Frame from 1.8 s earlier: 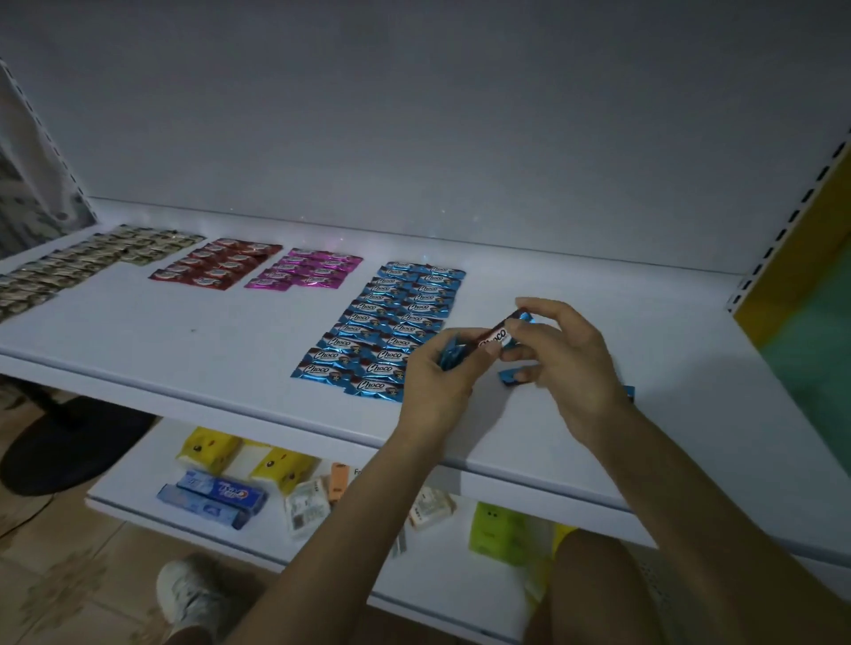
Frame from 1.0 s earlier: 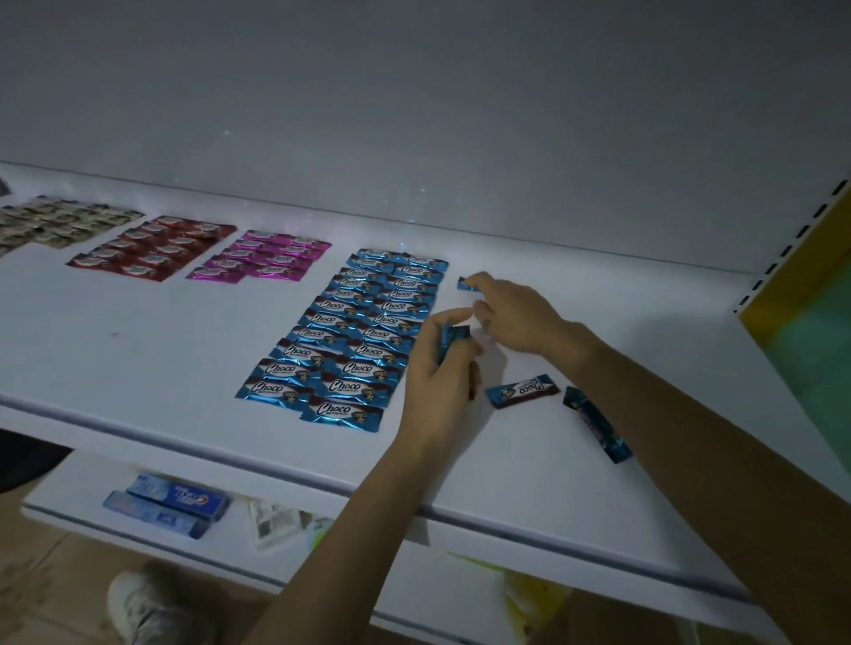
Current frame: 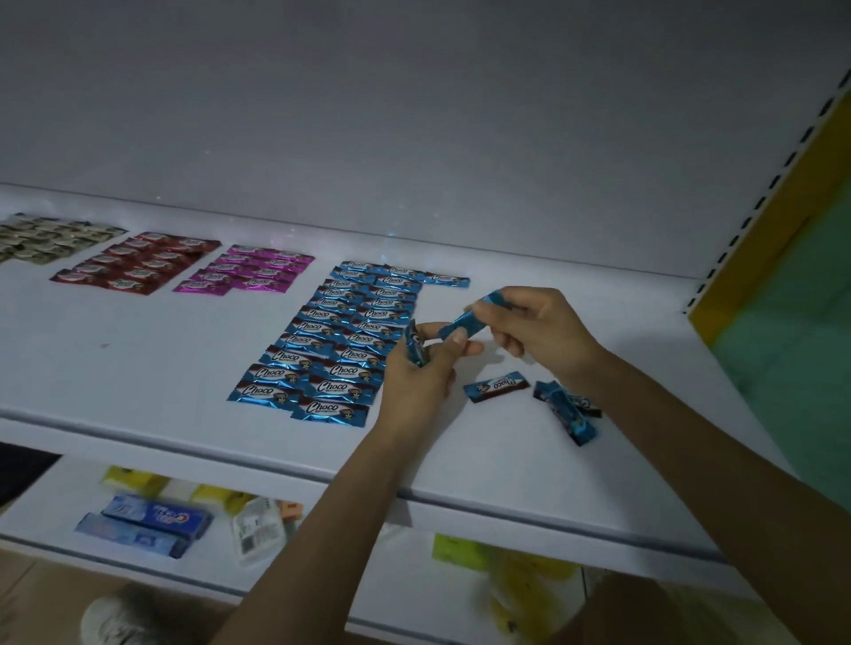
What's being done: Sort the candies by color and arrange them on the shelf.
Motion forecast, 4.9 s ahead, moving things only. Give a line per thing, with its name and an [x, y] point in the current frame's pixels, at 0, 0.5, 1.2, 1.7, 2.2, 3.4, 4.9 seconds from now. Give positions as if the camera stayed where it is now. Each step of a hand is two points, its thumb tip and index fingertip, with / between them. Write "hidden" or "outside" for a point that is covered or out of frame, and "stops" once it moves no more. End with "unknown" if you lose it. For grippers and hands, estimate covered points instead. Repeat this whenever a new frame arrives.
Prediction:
blue Choco candy packet: [472, 318] [487, 335] [485, 320] [480, 285] [490, 286] stops
blue Choco candy packet: [415, 344] [405, 345] [412, 339] [418, 345] [446, 356] [452, 344] [447, 291]
left hand: [458, 330]/[463, 330] [460, 347]/[460, 325] [434, 325]/[457, 327] [436, 322]/[459, 323] [482, 353]/[468, 322] [448, 335]/[467, 323] [504, 373]/[490, 354]
right hand: [477, 306]/[471, 320] [495, 340]/[492, 313] [499, 329]/[486, 316] [478, 295]/[477, 281] [454, 325]/[464, 346] [490, 338]/[476, 322] [482, 296]/[467, 283]

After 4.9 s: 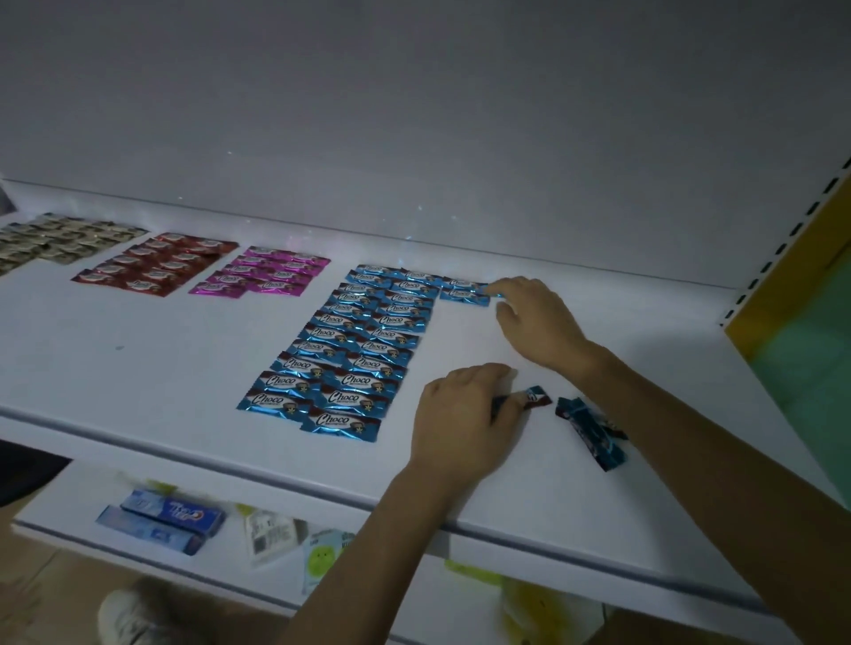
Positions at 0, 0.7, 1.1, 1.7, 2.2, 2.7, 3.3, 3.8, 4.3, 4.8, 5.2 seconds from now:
blue Choco candy packet: [523, 400] [536, 394] [513, 378] [478, 390] [457, 371] [457, 356] [449, 357] [454, 359] [446, 374] [434, 355] [432, 352]
blue Choco candy packet: [593, 435] [593, 435] [593, 435] [537, 444] [533, 375] [529, 366] [506, 311] [508, 302] stops
blue Choco candy packet: [605, 424] [553, 402] [524, 376] [478, 362] [467, 367] [471, 353] [459, 349] [463, 350] [461, 357] [496, 342] [481, 344]
left hand: [526, 390]/[510, 367] [537, 394]/[531, 367] [541, 370]/[525, 372] [471, 368]/[467, 355] [482, 358]/[488, 368] [485, 349]/[487, 369] [467, 342]/[473, 373] [474, 343]/[477, 370] [418, 327]/[451, 312] [458, 343]/[460, 348] [422, 340]/[447, 336]
right hand: [503, 303]/[487, 289] [552, 389]/[556, 407] [548, 395]/[516, 382] [539, 437]/[539, 405] [549, 380]/[546, 366] [520, 373]/[518, 354] [512, 331]/[503, 310] [514, 317]/[502, 303] [453, 370]/[454, 365] [522, 339]/[521, 338] [488, 366]/[474, 341]

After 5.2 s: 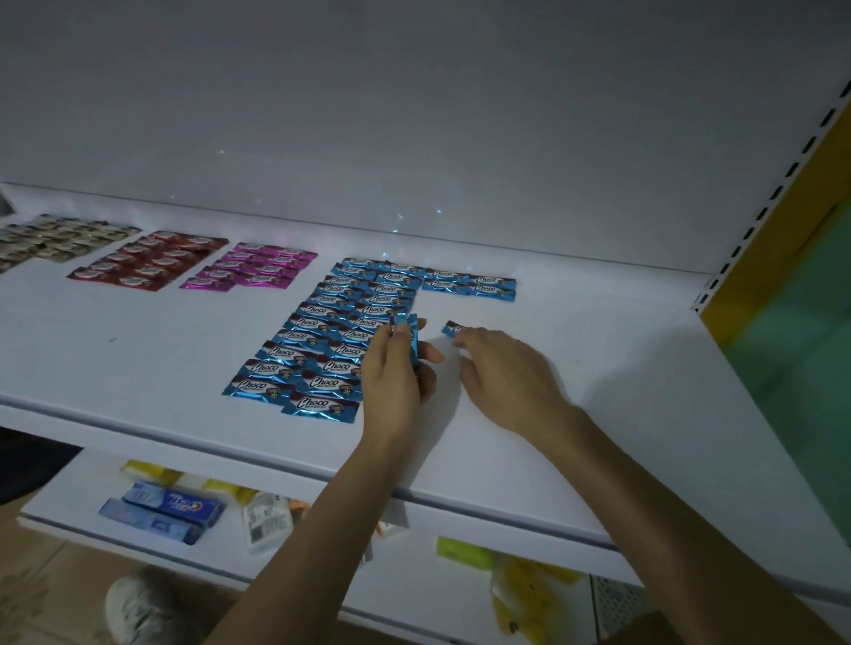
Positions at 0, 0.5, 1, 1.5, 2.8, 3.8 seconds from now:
blue Choco candy packet: [406, 338] [420, 334] [445, 335] [463, 339] [485, 300] [491, 299]
blue Choco candy packet: [457, 331] [436, 298] [438, 298] [438, 298] [443, 296] [446, 294]
left hand: [397, 327]/[421, 322] [429, 332]/[434, 319] [438, 349]/[450, 330] [440, 339]/[448, 338] [471, 319]/[452, 291] [474, 331]/[442, 307]
right hand: [464, 352]/[452, 328] [443, 327]/[425, 311] [458, 316]/[447, 329] [467, 347]/[479, 316] [491, 323]/[483, 298] [493, 325]/[484, 294]

